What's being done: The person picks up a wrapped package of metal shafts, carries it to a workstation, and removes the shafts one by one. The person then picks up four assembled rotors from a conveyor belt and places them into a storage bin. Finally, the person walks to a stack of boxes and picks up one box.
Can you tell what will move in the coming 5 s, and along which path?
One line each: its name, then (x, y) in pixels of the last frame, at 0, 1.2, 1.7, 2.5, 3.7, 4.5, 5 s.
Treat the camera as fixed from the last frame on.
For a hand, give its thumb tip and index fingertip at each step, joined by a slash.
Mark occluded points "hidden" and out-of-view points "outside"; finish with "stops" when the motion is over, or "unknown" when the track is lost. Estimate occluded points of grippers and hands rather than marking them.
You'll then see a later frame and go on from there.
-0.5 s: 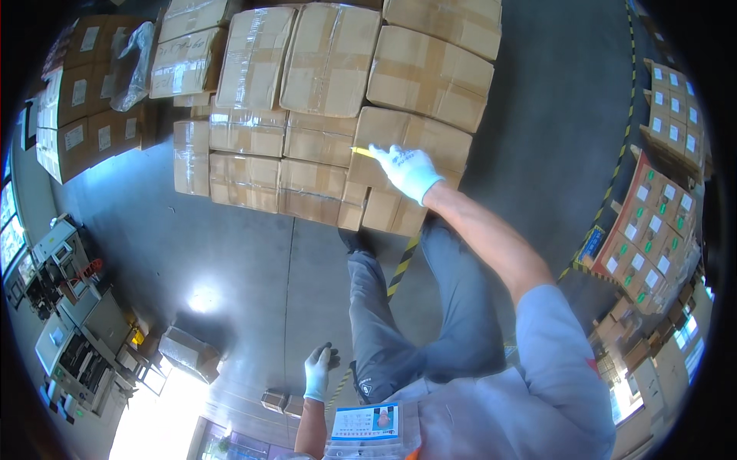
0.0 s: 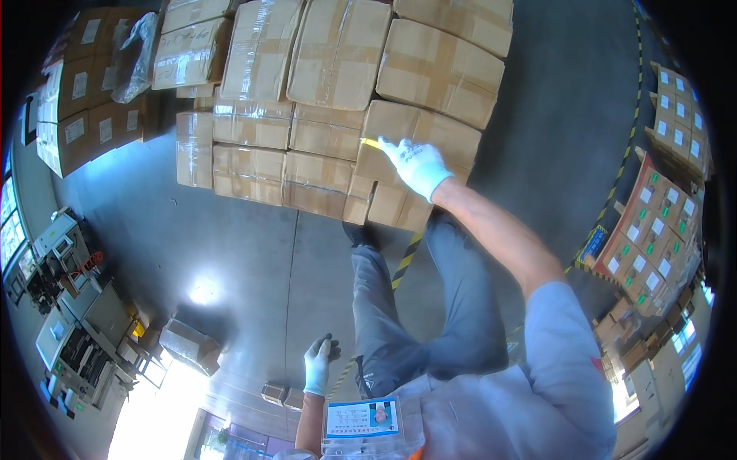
yellow utility knife: (378, 145) (405, 59) (434, 66) (491, 118) (399, 62) stops
taped brown cardboard box: (417, 153) (417, 153) (417, 153) (417, 153) (412, 155) (432, 177) (424, 184)
left hand: (327, 342)/(331, 337) (345, 348)/(349, 344) (348, 341)/(351, 337) (328, 317)/(326, 307) (363, 131)/(345, 135) (390, 153)/(371, 158) (386, 135)/(379, 137)
right hand: (405, 158)/(386, 140) (420, 68)/(410, 54) (454, 78)/(438, 62) (496, 130)/(497, 115) (474, 147)/(454, 147) (487, 175)/(468, 174) unknown

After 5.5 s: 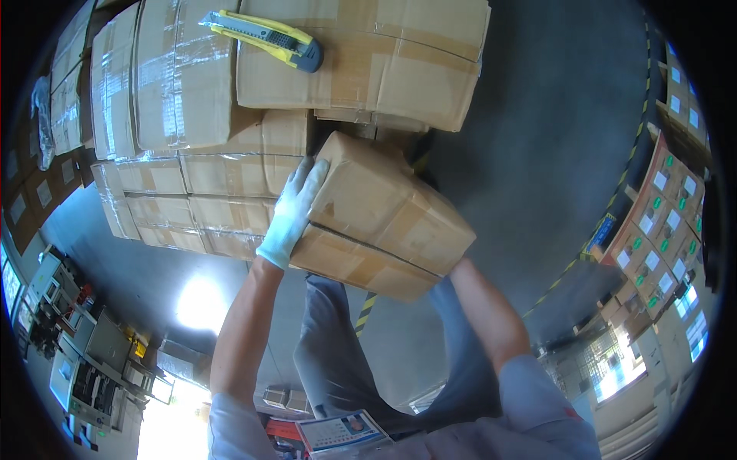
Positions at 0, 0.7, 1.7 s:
taped brown cardboard box: (380, 219) (399, 228) (345, 420)
left hand: (321, 175)/(314, 162) (317, 195)/(319, 192) (277, 409)/(295, 395)

